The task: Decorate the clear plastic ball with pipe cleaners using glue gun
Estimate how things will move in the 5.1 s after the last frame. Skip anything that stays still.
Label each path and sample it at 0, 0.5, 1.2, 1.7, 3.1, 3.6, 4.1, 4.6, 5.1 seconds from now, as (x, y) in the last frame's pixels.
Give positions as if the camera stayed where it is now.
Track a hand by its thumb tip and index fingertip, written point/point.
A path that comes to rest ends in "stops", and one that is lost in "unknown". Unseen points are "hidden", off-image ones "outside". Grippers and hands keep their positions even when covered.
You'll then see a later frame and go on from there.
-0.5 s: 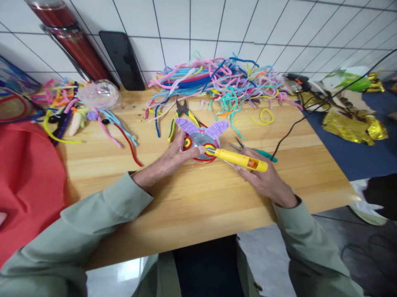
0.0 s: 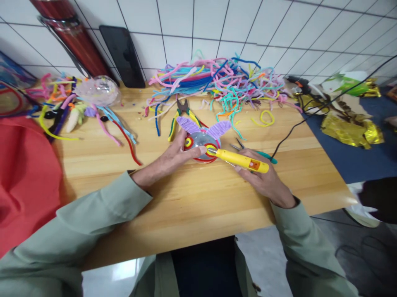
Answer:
yellow glue gun: (243, 161) (243, 161) (244, 161) (244, 162) (277, 139) (272, 143) stops
right hand: (233, 166)/(235, 166) (234, 166)/(237, 166) (235, 166)/(237, 165) (236, 167)/(238, 166) (274, 146)/(274, 140) (228, 167)/(222, 148) (213, 165)/(204, 150) stops

